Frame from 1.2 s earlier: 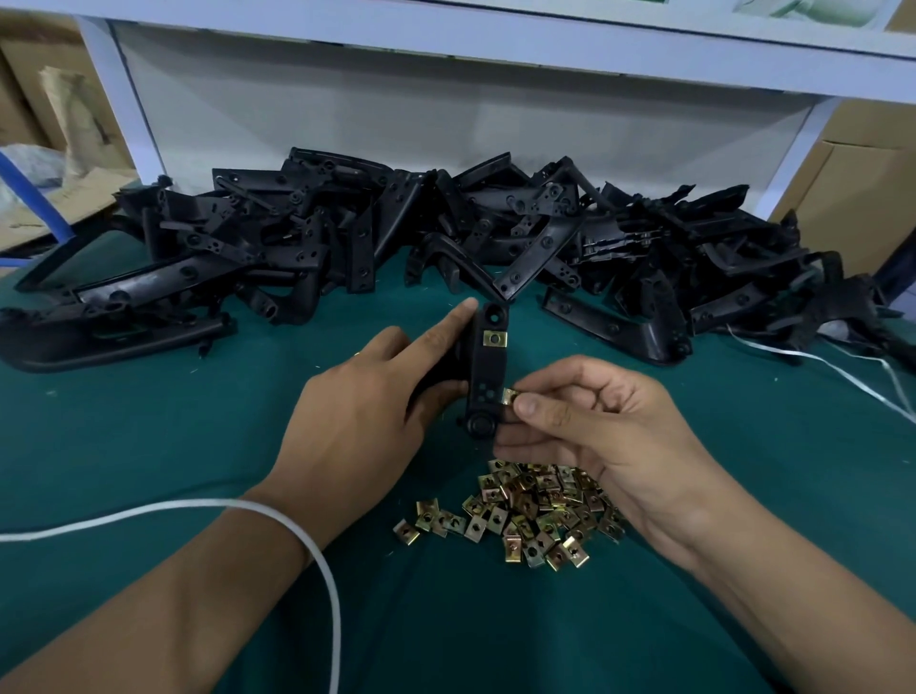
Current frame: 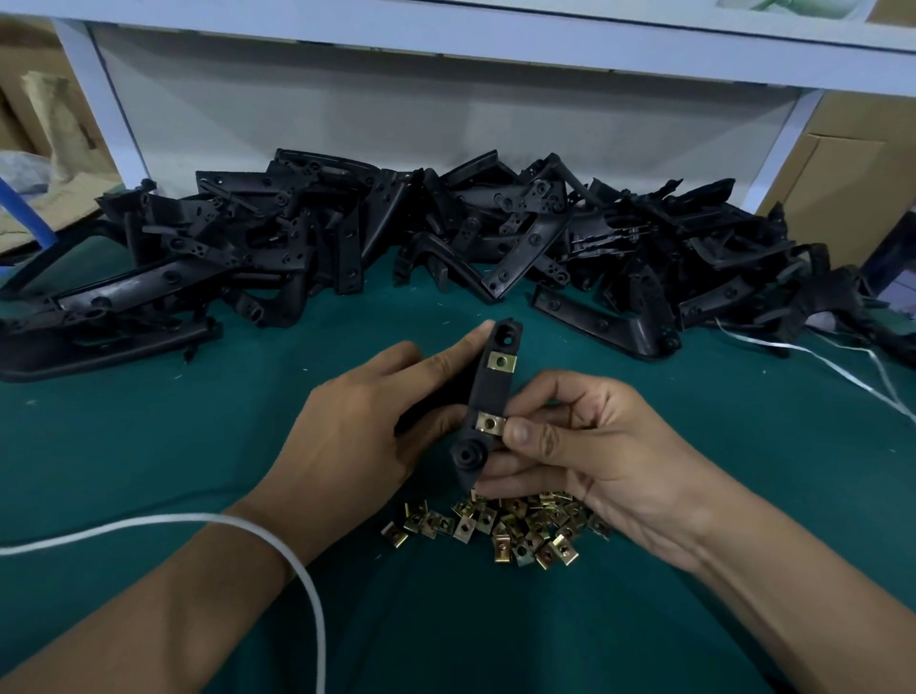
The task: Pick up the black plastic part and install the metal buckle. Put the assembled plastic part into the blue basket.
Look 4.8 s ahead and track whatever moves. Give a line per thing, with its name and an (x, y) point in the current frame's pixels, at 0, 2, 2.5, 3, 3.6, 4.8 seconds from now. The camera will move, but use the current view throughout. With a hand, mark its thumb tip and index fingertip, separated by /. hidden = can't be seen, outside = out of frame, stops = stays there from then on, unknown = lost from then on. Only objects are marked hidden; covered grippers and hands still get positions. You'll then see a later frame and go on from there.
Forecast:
black plastic bracket: (610, 325) (610, 325) (610, 325) (610, 325) (575, 327) (432, 351)

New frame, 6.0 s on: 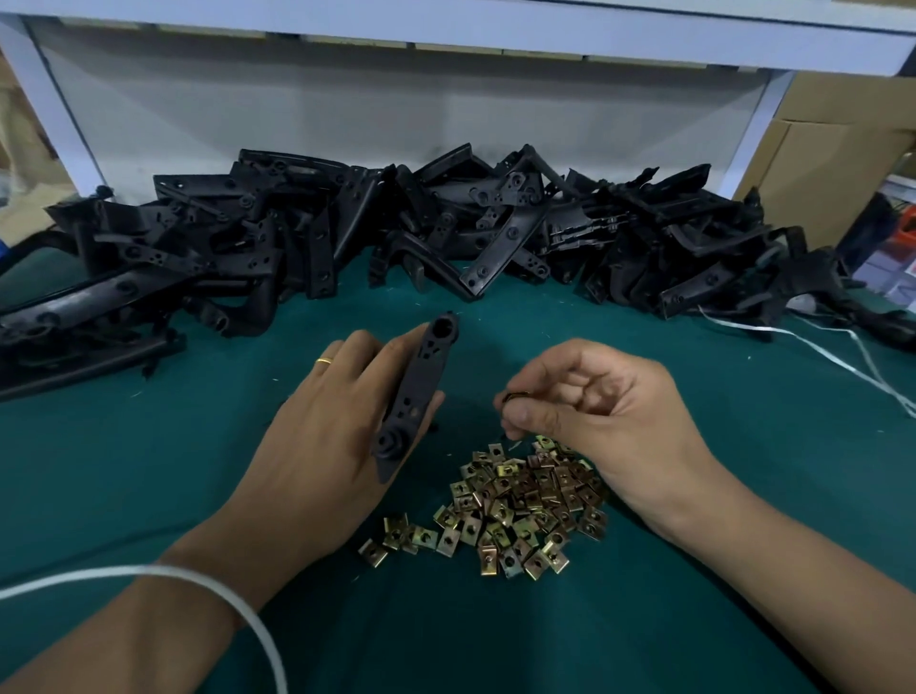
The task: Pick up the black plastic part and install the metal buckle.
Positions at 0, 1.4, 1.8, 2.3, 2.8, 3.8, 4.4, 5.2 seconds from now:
black plastic bracket: (414, 392) (458, 421) (453, 413) (457, 422) (454, 411) (462, 434) (424, 386) (442, 395)
brass metal buckle: (512, 398) (497, 396) (491, 389) (487, 395) (481, 376) (493, 404) (443, 354) (460, 361)
left hand: (438, 394)/(425, 333) (426, 430)/(467, 328) (414, 430)/(462, 324) (418, 429)/(468, 333) (433, 414)/(469, 336) (436, 437)/(485, 384) (416, 402)/(431, 335) (411, 402)/(440, 323)
right hand: (512, 415)/(513, 388) (507, 385)/(488, 399) (503, 385)/(490, 398) (502, 388)/(490, 408) (506, 384)/(504, 365) (498, 413)/(491, 375) (487, 460)/(476, 449) (433, 461)/(447, 445)

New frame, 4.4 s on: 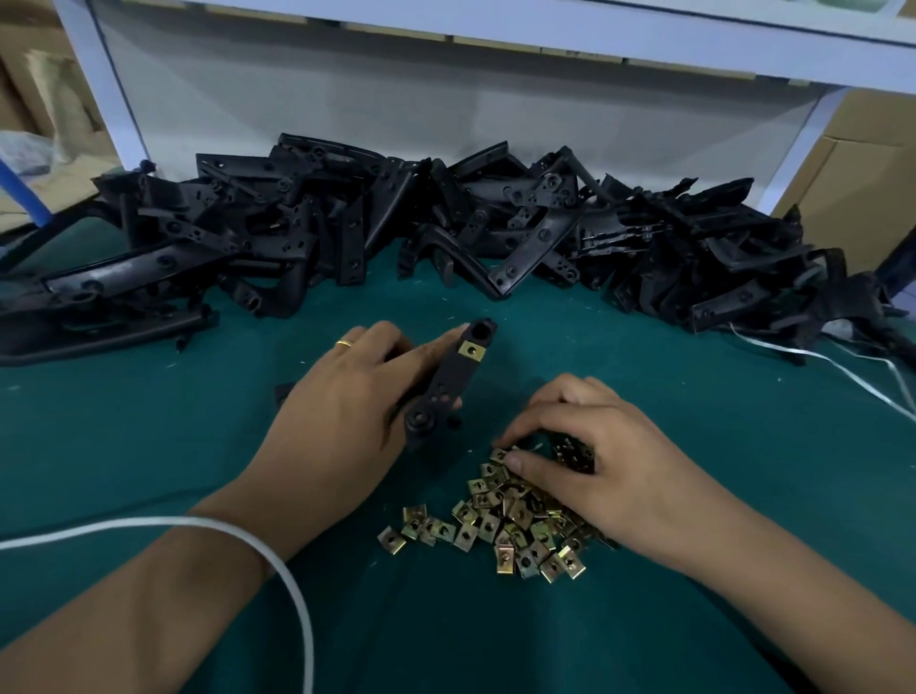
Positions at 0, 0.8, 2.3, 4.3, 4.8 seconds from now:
black plastic bracket: (447, 381) (463, 390) (446, 351) hidden hidden
brass metal buckle: (471, 351) (488, 359) (457, 319) hidden hidden
left hand: (440, 396)/(461, 331) (436, 396)/(471, 320) (422, 374)/(435, 254) unknown
right hand: (508, 460)/(498, 448) (455, 456)/(469, 441) (500, 387)/(492, 369) unknown

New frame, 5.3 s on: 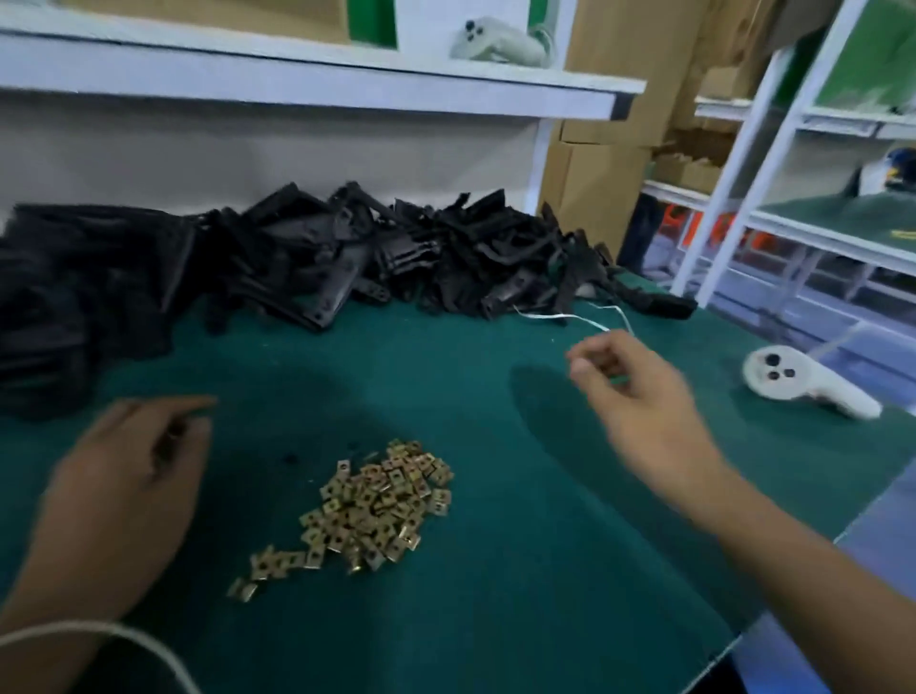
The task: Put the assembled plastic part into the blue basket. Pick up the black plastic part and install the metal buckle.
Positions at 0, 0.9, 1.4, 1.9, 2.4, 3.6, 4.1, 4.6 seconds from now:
black plastic bracket: (510, 292) (505, 292) (418, 309) (205, 414) (182, 401) (278, 399) (249, 362) (291, 384)
black plastic bracket: hidden hidden hidden (103, 363) (234, 382) outside stops
brass metal buckle: hidden hidden hidden hidden hidden (368, 377) (380, 354) (366, 351)

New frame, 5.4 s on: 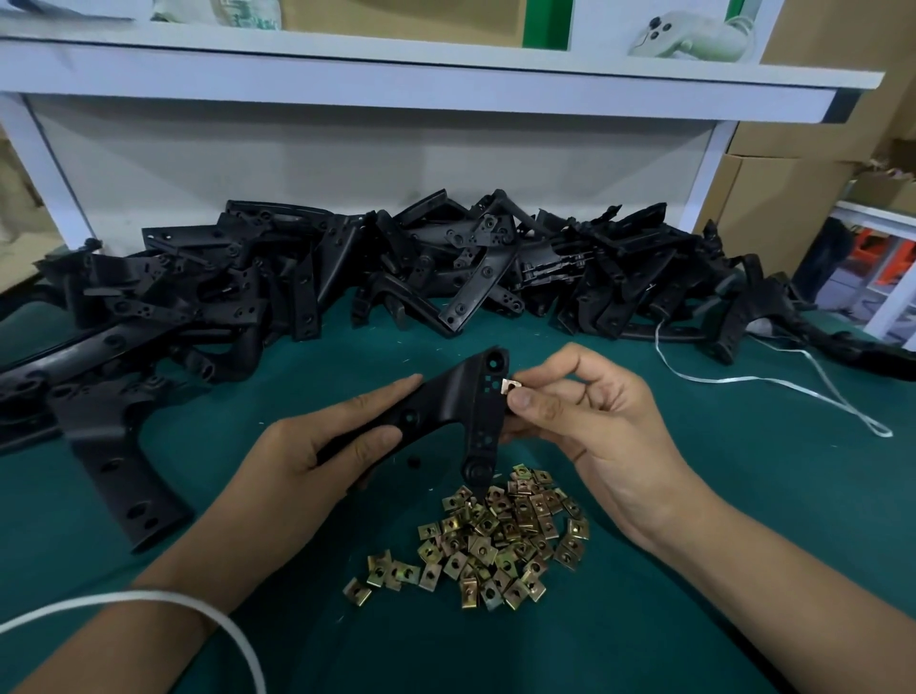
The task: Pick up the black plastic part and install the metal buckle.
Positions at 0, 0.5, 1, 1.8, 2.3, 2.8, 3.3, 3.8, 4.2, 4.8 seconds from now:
black plastic bracket: (444, 402) (439, 413) (455, 372) (446, 375) (383, 340) (384, 345) (391, 354) (408, 372) (417, 378) (405, 357)
brass metal buckle: (511, 386) (501, 405) (530, 370) (517, 373) (433, 330) (436, 336) (433, 327) (454, 342) (465, 353) (447, 333)
brass metal buckle: hidden hidden hidden hidden (449, 506) (453, 464) (502, 384) (479, 398) (475, 405) (460, 384)
left hand: (387, 439)/(410, 379) (405, 456)/(420, 383) (425, 437)/(429, 350) (418, 435)/(416, 353) (357, 396)/(353, 384) (358, 399)/(352, 398) (369, 397)/(364, 368) (381, 413)/(385, 362) (394, 421)/(393, 361) (382, 407)/(371, 351)
right hand: (513, 394)/(521, 384) (512, 414)/(516, 404) (516, 374)/(518, 389) (500, 389)/(498, 412) (446, 505)/(447, 495) (458, 463)/(469, 462) (506, 400)/(498, 379) (494, 405)/(486, 394) (492, 405)/(485, 398) (476, 414)/(462, 405)

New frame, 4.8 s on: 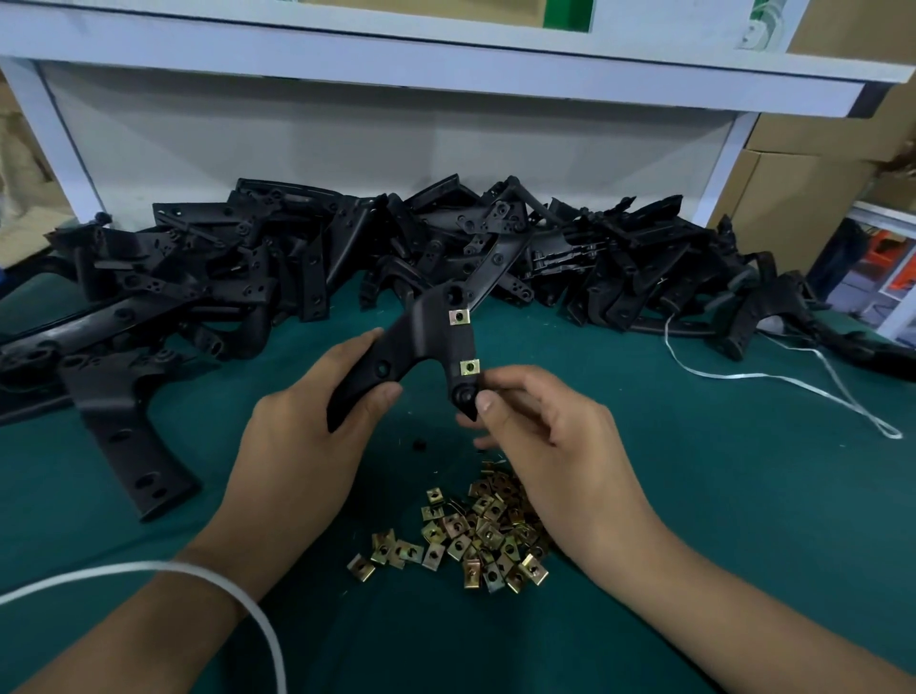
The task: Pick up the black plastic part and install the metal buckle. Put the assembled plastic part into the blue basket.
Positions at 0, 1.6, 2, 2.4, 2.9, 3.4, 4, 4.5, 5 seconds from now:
black plastic bracket: (122, 429) (122, 429) (122, 429) (122, 429) (122, 429) (189, 358) (387, 380) (434, 406) (436, 415)
brass metal buckle: hidden hidden hidden hidden hidden (482, 465) (511, 386) (493, 376) (481, 386)

